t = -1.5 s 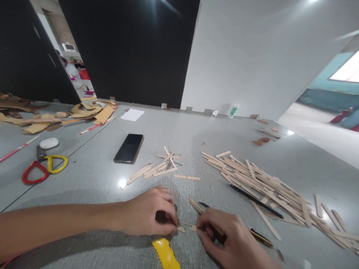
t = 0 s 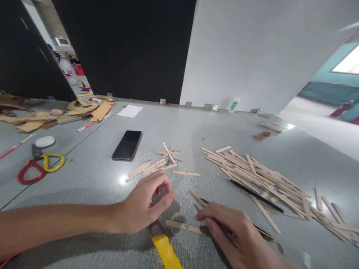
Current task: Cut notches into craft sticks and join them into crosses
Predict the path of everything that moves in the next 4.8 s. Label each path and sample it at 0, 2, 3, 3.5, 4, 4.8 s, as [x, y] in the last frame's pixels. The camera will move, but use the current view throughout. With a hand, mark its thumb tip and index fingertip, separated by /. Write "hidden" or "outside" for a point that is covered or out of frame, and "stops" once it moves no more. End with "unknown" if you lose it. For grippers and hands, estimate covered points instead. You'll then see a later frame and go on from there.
slim yellow and black utility knife: [240, 221] hidden [293, 217] [261, 213] [255, 219] [236, 202]
notched craft stick: [197, 200] [186, 224] [196, 216] [197, 223] [192, 215] [192, 218]
left hand: [176, 197]/[170, 199] [177, 222]/[164, 255] [190, 212]/[187, 210] [195, 223]/[194, 219] [186, 221]/[205, 215] [194, 193]/[192, 202]
right hand: [209, 223]/[197, 223] [199, 223]/[188, 216] [249, 197]/[253, 210] [218, 188]/[214, 198] [213, 201]/[221, 218] [210, 193]/[214, 204]

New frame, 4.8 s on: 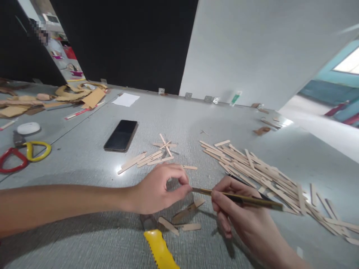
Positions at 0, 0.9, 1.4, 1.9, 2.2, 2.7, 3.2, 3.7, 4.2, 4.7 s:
slim yellow and black utility knife: [238, 198] [220, 184] [224, 187] [223, 188] [207, 196] [209, 195] [240, 210] [235, 219] [233, 220] [232, 221]
left hand: [192, 187]/[188, 196] [182, 163]/[188, 168] [182, 165]/[188, 172] [186, 171]/[192, 176] [200, 198]/[185, 210] [197, 200]/[190, 211] [195, 217]/[205, 194] [185, 220]/[202, 202] [185, 226]/[197, 204] [186, 227]/[199, 201]
right hand: [209, 188]/[212, 199] [211, 180]/[210, 197] [226, 175]/[216, 196] [228, 177]/[216, 195] [204, 183]/[199, 208] [207, 182]/[198, 211] [205, 193]/[205, 207] [194, 203]/[200, 221] [194, 198]/[201, 221] [193, 200]/[200, 221]

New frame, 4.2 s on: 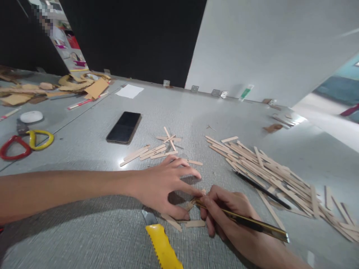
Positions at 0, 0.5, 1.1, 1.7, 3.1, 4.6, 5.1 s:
slim yellow and black utility knife: [242, 220] [241, 221] [239, 225] [242, 224] [234, 209] [223, 221] [220, 220]
notched craft stick: [191, 204] [191, 204] [190, 204] [189, 199] [190, 200] [193, 191] [193, 192]
left hand: [188, 223]/[203, 201] [190, 224]/[204, 199] [189, 225]/[207, 200] [188, 218]/[206, 190] [194, 215]/[202, 200] [192, 194]/[192, 192] [189, 189]/[187, 190]
right hand: [199, 195]/[206, 219] [198, 197]/[205, 219] [197, 200]/[207, 218] [199, 199]/[206, 218] [195, 190]/[206, 215] [201, 197]/[200, 200] [201, 195]/[201, 202]

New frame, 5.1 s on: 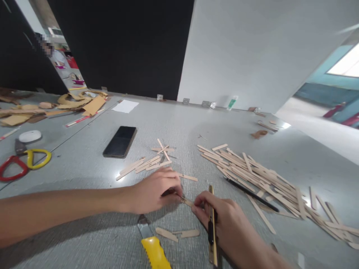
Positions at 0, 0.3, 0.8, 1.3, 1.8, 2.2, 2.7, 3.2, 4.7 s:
slim yellow and black utility knife: [213, 226] [210, 218] [217, 229] [216, 234] [217, 236] [210, 237] [204, 237] [201, 239] [201, 238]
notched craft stick: [186, 201] [189, 201] [190, 206] [188, 204] [190, 211] [189, 213] stops
left hand: [182, 198]/[180, 199] [183, 199]/[182, 204] [189, 203]/[185, 223] [189, 200]/[179, 224] [191, 210]/[183, 230] [192, 217]/[179, 231] [187, 217]/[177, 232] [188, 219]/[177, 232] [188, 216]/[176, 227]
right hand: [194, 204]/[195, 210] [197, 203]/[199, 212] [193, 202]/[194, 225] [191, 199]/[192, 224] [188, 212]/[189, 222] [183, 225]/[187, 225] [190, 225]/[191, 231] [196, 219]/[191, 228] [195, 218]/[185, 224]

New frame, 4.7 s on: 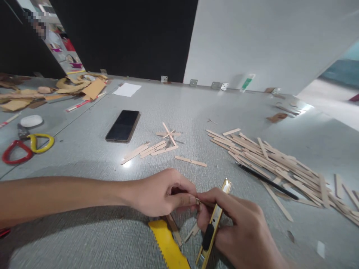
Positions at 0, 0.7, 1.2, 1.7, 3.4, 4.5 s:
slim yellow and black utility knife: [213, 225] [218, 222] [234, 208] [246, 208] [217, 225] [224, 221]
notched craft stick: [199, 200] [200, 198] [200, 193] [202, 192] [203, 200] [200, 190]
left hand: [199, 202]/[186, 213] [199, 203]/[191, 215] [202, 199]/[194, 211] [203, 197]/[195, 210] [205, 206]/[191, 219] [201, 195]/[190, 215]
right hand: [206, 204]/[196, 211] [207, 205]/[202, 211] [207, 188]/[208, 194] [227, 183]/[220, 181] [215, 215]/[203, 216] [200, 196]/[200, 195]

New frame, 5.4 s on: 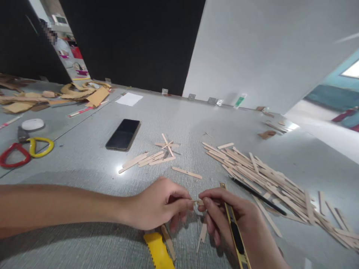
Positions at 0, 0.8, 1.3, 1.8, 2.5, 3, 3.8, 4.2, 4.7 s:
slim yellow and black utility knife: [234, 228] [232, 231] [231, 229] [232, 230] [228, 230] [226, 230] [225, 227] [232, 229] [262, 227]
notched craft stick: [196, 201] [195, 201] [195, 201] [195, 201] [193, 206] [193, 203] [194, 203] [191, 210] [194, 207]
left hand: [194, 203]/[185, 221] [198, 198]/[192, 206] [196, 188]/[192, 200] [196, 200]/[192, 205] [188, 203]/[187, 210] [192, 202]/[188, 207] [192, 204]/[191, 205] [188, 205]/[191, 209] [188, 222]/[200, 214]
right hand: [200, 195]/[197, 202] [198, 195]/[195, 202] [201, 197]/[196, 203] [202, 195]/[195, 201] [200, 200]/[193, 207] [199, 201]/[190, 207] [199, 204]/[196, 209] [206, 202]/[201, 199] [219, 193]/[216, 200]

